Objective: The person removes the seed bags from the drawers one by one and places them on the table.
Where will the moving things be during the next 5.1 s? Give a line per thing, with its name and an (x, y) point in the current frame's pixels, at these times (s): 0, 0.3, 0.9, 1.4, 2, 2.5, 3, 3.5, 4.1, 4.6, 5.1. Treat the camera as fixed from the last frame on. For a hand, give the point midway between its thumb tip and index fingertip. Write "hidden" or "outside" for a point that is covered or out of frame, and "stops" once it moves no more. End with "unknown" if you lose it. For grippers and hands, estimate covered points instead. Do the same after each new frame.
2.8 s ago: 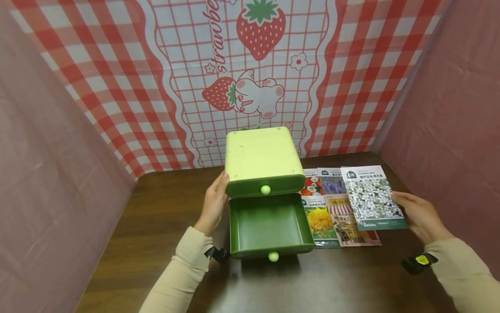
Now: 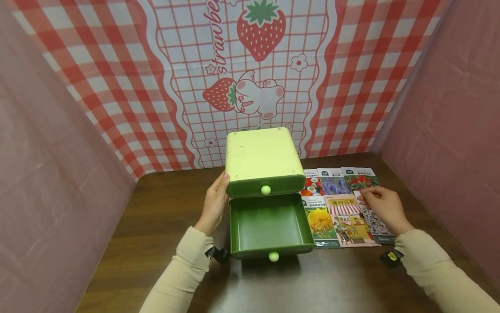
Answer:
green drawer with round knob: (270, 228) (270, 228) (270, 228) (270, 228) (270, 227) (271, 227) (270, 221) (268, 214) (266, 207) (266, 203) (265, 202)
right hand: (365, 190) (335, 194) (293, 234) (278, 260) (278, 264) (277, 256) (275, 241) (271, 223) (268, 209) stops

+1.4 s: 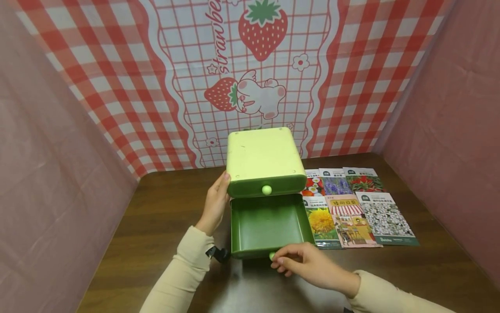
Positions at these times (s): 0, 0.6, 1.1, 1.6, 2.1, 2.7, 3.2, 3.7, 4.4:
green drawer with round knob: (270, 228) (270, 227) (272, 227) (271, 221) (269, 214) (267, 207) (267, 203) stops
right hand: (279, 260) (279, 264) (278, 256) (276, 241) (272, 223) (269, 209) (269, 206) (270, 206) (273, 207)

